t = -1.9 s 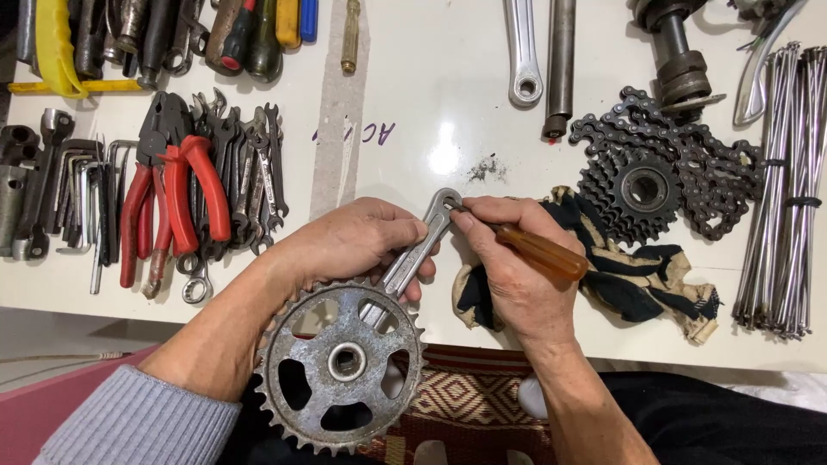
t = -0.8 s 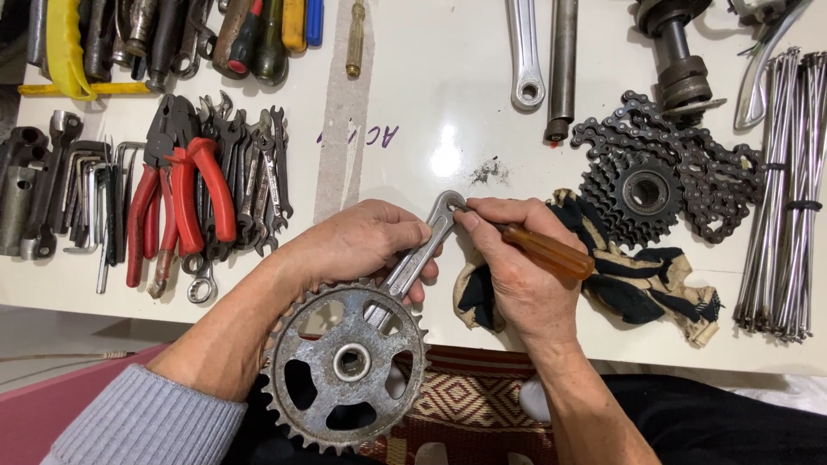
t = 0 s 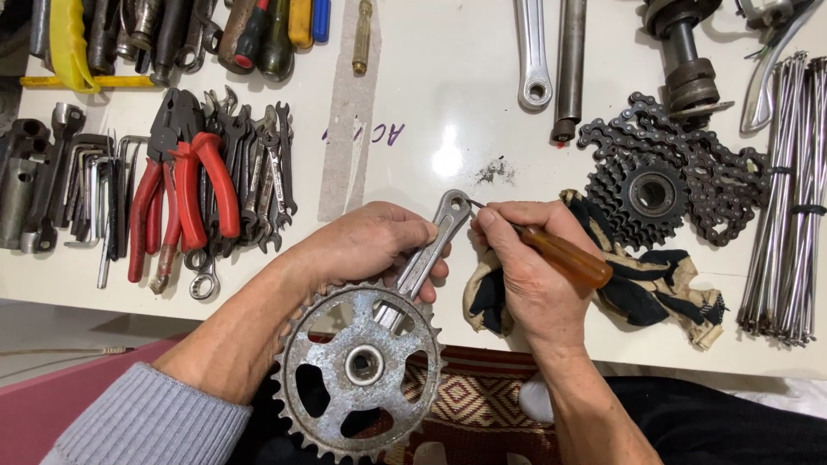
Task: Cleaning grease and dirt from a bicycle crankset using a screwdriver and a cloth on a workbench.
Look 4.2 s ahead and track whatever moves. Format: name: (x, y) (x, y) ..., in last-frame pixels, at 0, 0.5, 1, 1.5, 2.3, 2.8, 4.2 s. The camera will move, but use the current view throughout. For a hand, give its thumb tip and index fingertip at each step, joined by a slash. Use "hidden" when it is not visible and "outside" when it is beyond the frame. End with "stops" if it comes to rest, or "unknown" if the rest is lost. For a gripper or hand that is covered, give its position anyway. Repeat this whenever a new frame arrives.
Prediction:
right hand: (483, 211)/(498, 209) (477, 219)/(495, 213) (477, 219)/(493, 214) (482, 212)/(497, 205) (472, 208)/(487, 201) stops

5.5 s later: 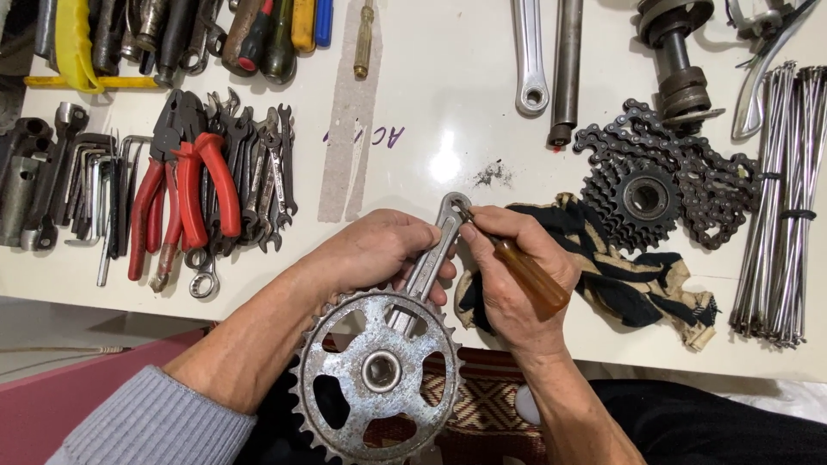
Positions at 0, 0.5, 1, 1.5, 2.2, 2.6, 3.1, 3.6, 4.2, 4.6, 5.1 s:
amber-handled screwdriver: (513, 260) (510, 261) (510, 260) (510, 259) (510, 258) (520, 251) (525, 244) (518, 250) (541, 235) (558, 222) (565, 220)
right hand: (463, 225)/(477, 220) (469, 226)/(473, 223) (472, 225)/(476, 224) (467, 225)/(471, 224) (469, 223)/(473, 222) (470, 223)/(479, 217) (473, 218)/(488, 212) (472, 220)/(485, 213) (476, 218)/(486, 212) (501, 203)/(503, 206) (508, 203)/(517, 210)

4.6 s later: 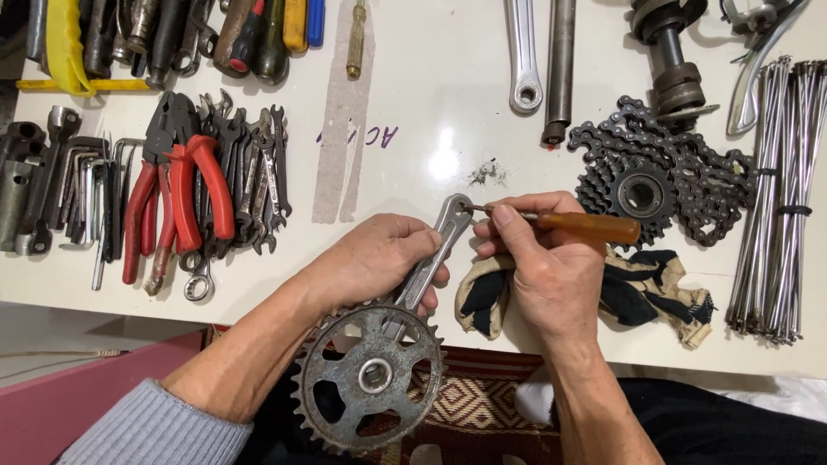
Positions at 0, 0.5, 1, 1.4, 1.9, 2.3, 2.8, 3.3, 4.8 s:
amber-handled screwdriver: (553, 221) (560, 219) (563, 224) (561, 227) (564, 225) (546, 235) (530, 246) (531, 241) (525, 249)
left hand: (445, 237)/(451, 267) (440, 236)/(445, 263) (445, 238)/(449, 273) (447, 243)/(448, 284) (442, 236)/(449, 274) stops
right hand: (496, 202)/(498, 206) (502, 203)/(512, 209) (504, 207)/(513, 213) (503, 209)/(511, 212) (509, 207)/(517, 210) (484, 211)/(498, 217) (477, 219)/(490, 214) stops

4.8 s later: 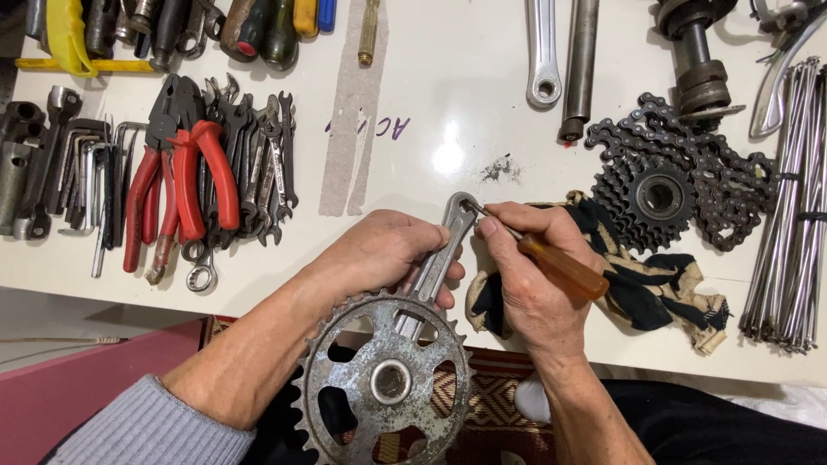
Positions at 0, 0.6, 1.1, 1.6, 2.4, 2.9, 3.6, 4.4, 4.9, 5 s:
silver crank arm with chainring: (401, 340) (402, 340) (399, 336) (387, 305) (379, 308) (371, 316) (375, 315) (389, 276) (417, 264) (421, 261)
amber-handled screwdriver: (538, 249) (532, 254) (559, 255) (573, 237) (634, 237) (599, 255) (612, 245) (597, 262) (635, 252) (638, 249)
left hand: (448, 239)/(456, 268) (445, 240)/(456, 271) (456, 220)/(464, 243) (475, 195)/(467, 230) (461, 200)/(472, 221) (455, 205)/(470, 234) (453, 203)/(465, 233) (417, 159)/(432, 164) (413, 130)/(422, 144) (409, 130)/(417, 137)
right hand: (490, 218)/(503, 213) (482, 223)/(497, 219) (500, 224)/(518, 219) (526, 209)/(531, 207) (574, 201)/(584, 202) (541, 221)/(552, 209) (554, 210)/(566, 209) (536, 233)/(544, 234) (583, 218)/(595, 227) (588, 217)/(600, 223)

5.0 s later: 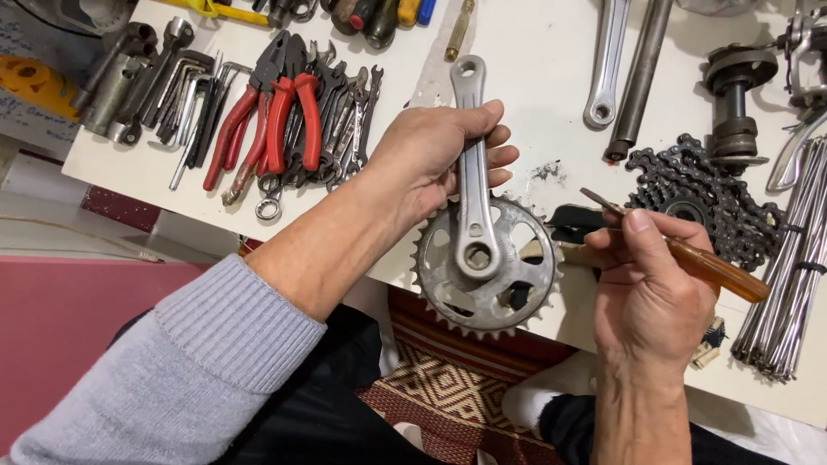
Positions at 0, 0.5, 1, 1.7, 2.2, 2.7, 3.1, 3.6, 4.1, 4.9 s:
silver crank arm with chainring: (479, 226) (482, 222) (477, 223) (412, 153) (414, 146) (409, 149) (439, 151) (457, 171) (476, 209) (475, 207)
amber-handled screwdriver: (675, 247) (663, 246) (662, 252) (583, 273) (563, 291) (566, 213) (560, 268) (581, 247) (655, 234) (593, 245)
black and beige cloth: (581, 248) (581, 248) (581, 248) (616, 281) (606, 275) (596, 203) (625, 266) (620, 265) (638, 275) (638, 275)
left hand: (502, 109)/(502, 118) (481, 117)/(483, 125) (463, 123)/(468, 130) (359, 27)/(372, 37) (365, 3)/(369, 11) (372, 12)/(364, 30) (397, 43)/(405, 56) (387, 123)/(392, 124) (382, 181)/(396, 189) (458, 228)/(460, 201)
right hand: (635, 214)/(644, 221) (621, 217)/(629, 225) (618, 221)/(627, 221) (539, 246)/(592, 217) (553, 237)/(571, 216) (576, 176)/(562, 161) (567, 241)/(567, 232) (593, 231)/(605, 212) (580, 226)/(583, 210) (541, 222)/(553, 220)

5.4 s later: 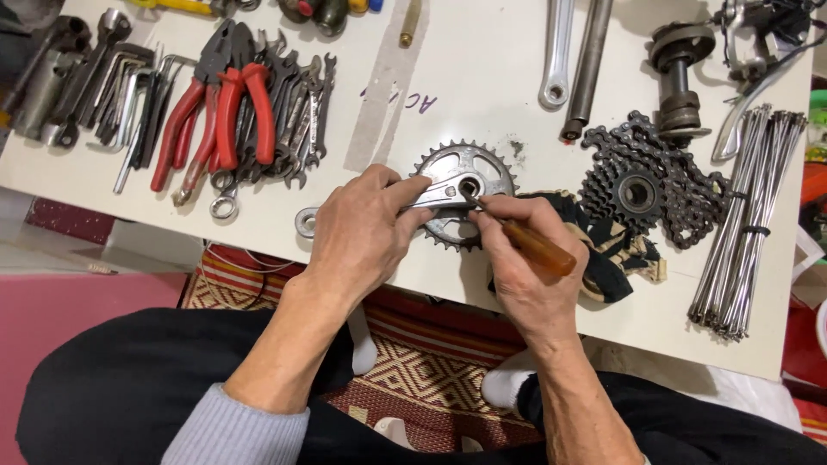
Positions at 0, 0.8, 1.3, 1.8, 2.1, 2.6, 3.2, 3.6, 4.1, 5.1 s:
silver crank arm with chainring: (442, 196) (450, 195) (453, 192) (454, 192) (455, 192) (455, 192) (456, 196) (456, 193) stops
amber-handled screwdriver: (523, 234) (513, 245) (537, 232) (545, 219) (551, 210) (548, 216) (559, 209) (557, 205) (569, 200) (549, 221)
left hand: (428, 212)/(427, 187) (434, 211)/(433, 185) (440, 206)/(436, 185) (440, 208)/(436, 183) (441, 207)/(437, 183) (443, 209)/(439, 183) (442, 208)/(441, 186) (444, 207)/(441, 183) (442, 207)/(438, 183) (454, 204)/(447, 179)
right hand: (485, 213)/(489, 204) (483, 209)/(487, 210) (497, 207)/(505, 203) (499, 191)/(509, 194) (499, 192)/(512, 195) (497, 197)/(511, 196) (504, 209)/(521, 204) (504, 190)/(520, 195) (529, 178)/(538, 183) (499, 195)/(509, 193)

